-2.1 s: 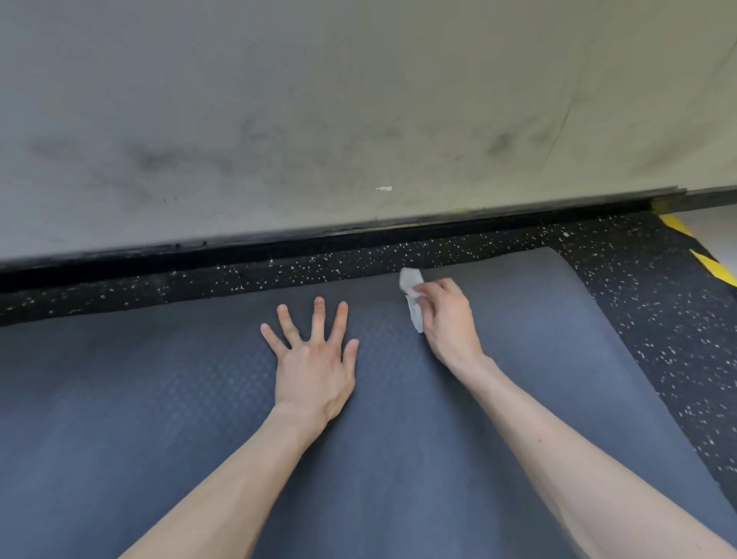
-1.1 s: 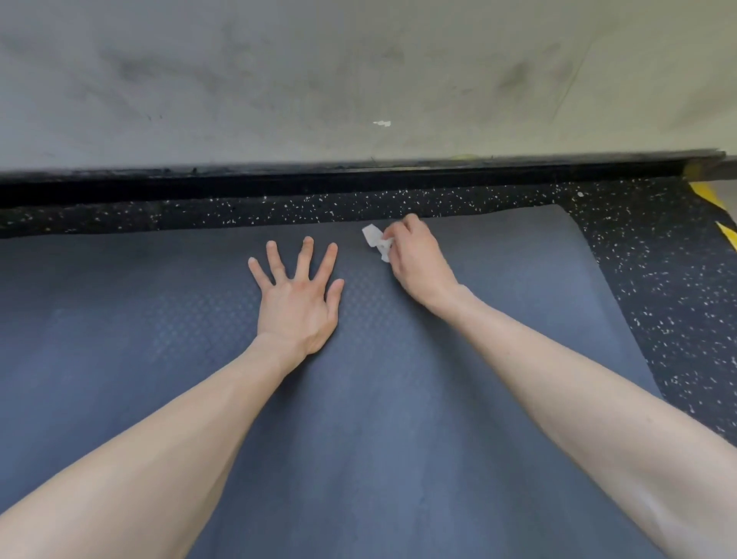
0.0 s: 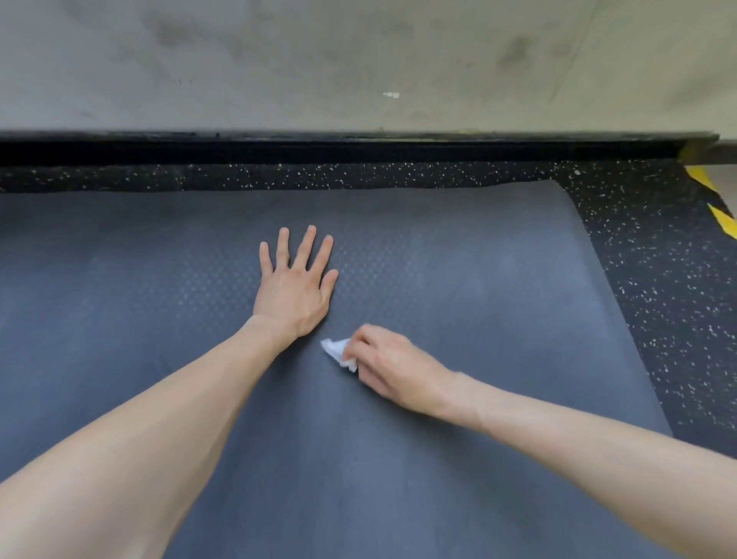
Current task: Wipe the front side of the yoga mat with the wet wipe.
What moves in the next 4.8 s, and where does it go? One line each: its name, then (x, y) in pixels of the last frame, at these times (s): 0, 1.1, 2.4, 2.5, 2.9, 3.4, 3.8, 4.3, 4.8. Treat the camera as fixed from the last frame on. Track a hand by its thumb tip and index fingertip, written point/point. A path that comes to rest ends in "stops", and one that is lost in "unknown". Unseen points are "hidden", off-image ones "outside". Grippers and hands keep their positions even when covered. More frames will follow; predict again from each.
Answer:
white wet wipe: (340, 353) (402, 274) (439, 300) (425, 314) (372, 392) (321, 511) (447, 388) (427, 434) (321, 558)
left hand: (332, 270)/(324, 234) (351, 299)/(343, 260) (349, 340)/(342, 296) (349, 356)/(345, 310) (342, 363)/(337, 318) (339, 396)/(333, 346) (364, 399)/(336, 345) (361, 434)/(359, 380) (357, 452)/(356, 394)
right hand: (360, 360)/(354, 355) (414, 287)/(415, 289) (456, 302)/(452, 304) (437, 323)/(432, 321) (391, 399)/(388, 400) (342, 516)/(336, 514) (462, 395)/(457, 394) (439, 441)/(437, 437) outside

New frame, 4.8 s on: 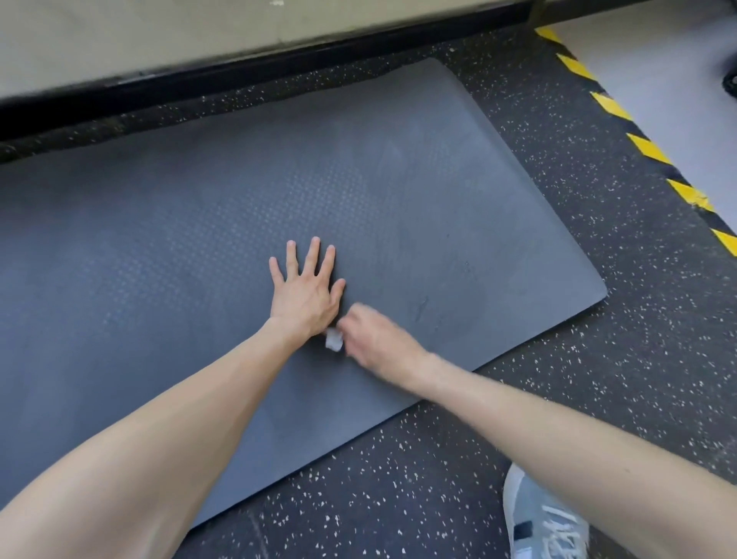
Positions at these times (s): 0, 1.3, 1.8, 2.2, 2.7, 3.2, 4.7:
white wet wipe: (334, 339) (404, 304) (368, 376) (406, 353) (458, 316) (490, 294) (398, 279)
left hand: (339, 278)/(327, 244) (349, 283)/(333, 252) (348, 282)/(332, 251) (349, 283)/(333, 251) (350, 283)/(333, 251) (349, 285)/(336, 250) (373, 254)/(357, 227)
right hand: (349, 340)/(352, 340) (420, 304)/(416, 304) (390, 374)/(386, 374) (421, 361)/(408, 362) (475, 324)/(473, 323) (505, 295)/(501, 292) (416, 282)/(411, 282)

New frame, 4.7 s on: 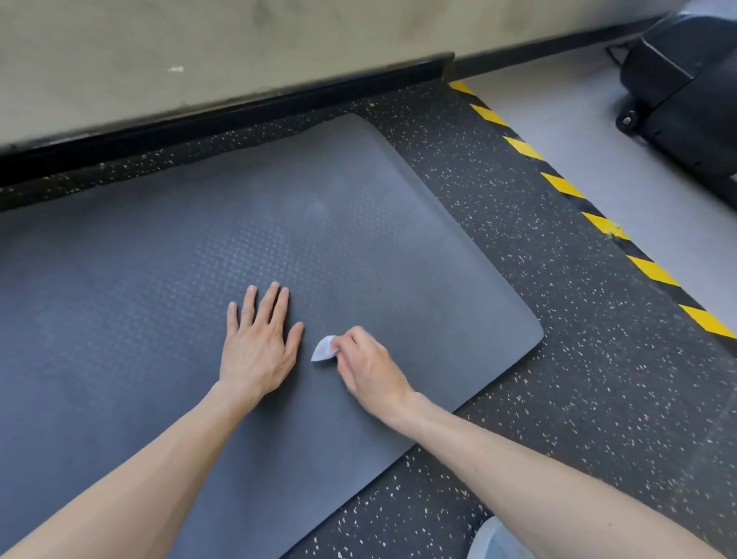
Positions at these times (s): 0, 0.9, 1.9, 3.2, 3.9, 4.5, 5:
white wet wipe: (326, 348) (354, 295) (324, 271) (312, 224) (276, 211) (295, 166) (294, 140)
left hand: (297, 323)/(280, 292) (297, 317)/(278, 285) (284, 290)/(261, 259) (265, 229)/(247, 209) (270, 228)/(248, 214) (254, 206)/(238, 188) (255, 209)/(240, 191)
right hand: (345, 350)/(341, 349) (375, 303)/(369, 298) (341, 282)/(328, 274) (328, 229)/(324, 230) (295, 217)/(286, 214) (308, 173)/(304, 172) (307, 139)/(306, 143)

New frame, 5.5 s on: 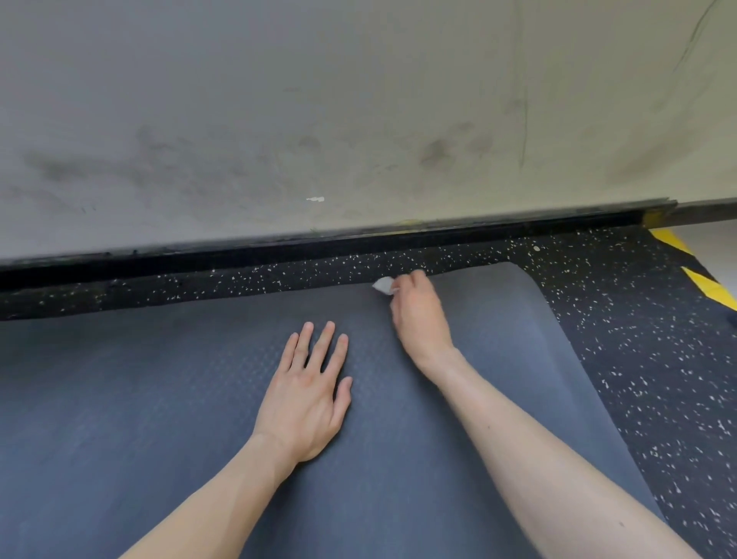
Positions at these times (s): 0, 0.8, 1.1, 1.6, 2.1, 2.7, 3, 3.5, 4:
white wet wipe: (386, 286) (475, 302) (473, 298) (426, 294) (522, 269) (514, 288) (432, 331) (444, 341) (500, 320)
left hand: (347, 378)/(337, 340) (346, 376)/(336, 339) (363, 360)/(342, 331) (429, 340)/(404, 306) (431, 338)/(404, 304) (420, 333)/(405, 303) stops
right hand: (402, 300)/(398, 296) (485, 295)/(483, 289) (474, 320)/(472, 304) (432, 309)/(425, 301) (531, 283)/(520, 282) (525, 301)/(515, 302) (443, 345)/(433, 344) (457, 360)/(446, 355) (509, 340)/(498, 336)

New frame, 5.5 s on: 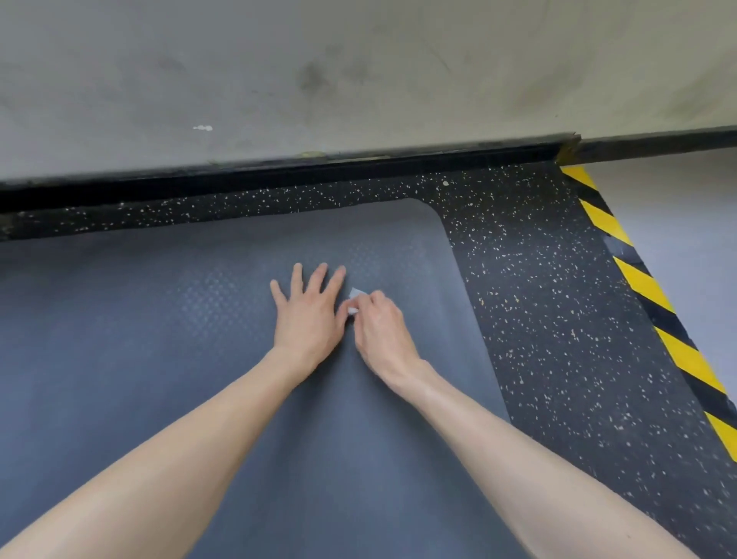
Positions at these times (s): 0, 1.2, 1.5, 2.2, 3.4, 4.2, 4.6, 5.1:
white wet wipe: (356, 300) (403, 324) (321, 398) (318, 428) (405, 417) (352, 490) (468, 471) (333, 537)
left hand: (344, 300)/(336, 267) (317, 357)/(307, 316) (318, 358)/(307, 316) (313, 386)/(306, 340) (340, 418)/(333, 366) (348, 432)/(333, 374) (339, 470)/(338, 410) (317, 472)/(326, 420)
right hand: (368, 317)/(361, 313) (419, 332)/(404, 328) (335, 399)/(329, 398) (334, 433)/(322, 425) (416, 428)/(404, 421) (360, 506)/(355, 494) (484, 477)/(475, 477) (340, 551)/(333, 541)

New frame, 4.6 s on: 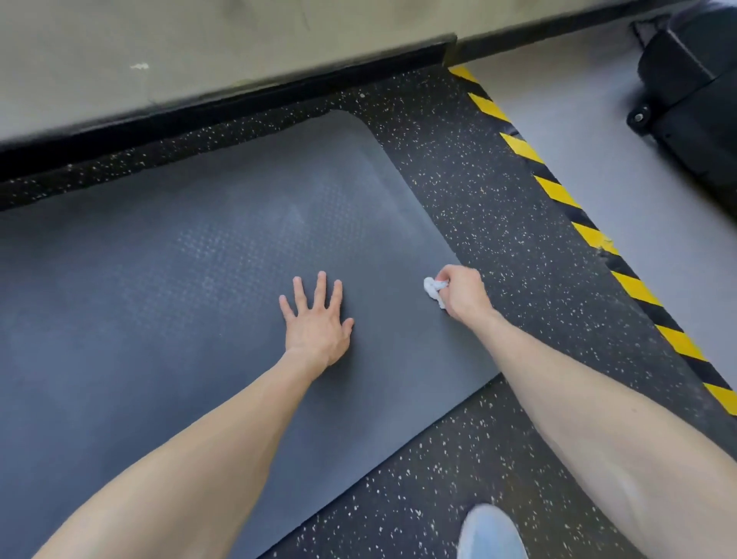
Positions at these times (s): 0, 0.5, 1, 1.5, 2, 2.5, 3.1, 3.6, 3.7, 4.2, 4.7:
white wet wipe: (435, 290) (359, 356) (368, 368) (450, 331) (428, 373) (314, 464) (466, 365) (473, 307) (472, 279) (418, 200) (354, 138)
left hand: (349, 316)/(335, 281) (334, 324)/(328, 291) (345, 341)/(330, 306) (346, 361)/(333, 325) (347, 368)/(334, 331) (293, 386)/(294, 357) (335, 368)/(335, 344) (471, 302)/(458, 285) (463, 286)/(457, 279) (407, 197)/(411, 198) (362, 161)/(336, 127)
right hand: (446, 289)/(441, 293) (367, 362)/(360, 359) (378, 376)/(372, 373) (455, 334)/(452, 336) (432, 374)/(435, 377) (325, 475)/(314, 467) (473, 370)/(475, 372) (472, 304)/(465, 295) (474, 274)/(466, 267) (416, 189)/(419, 193) (364, 136)/(353, 133)

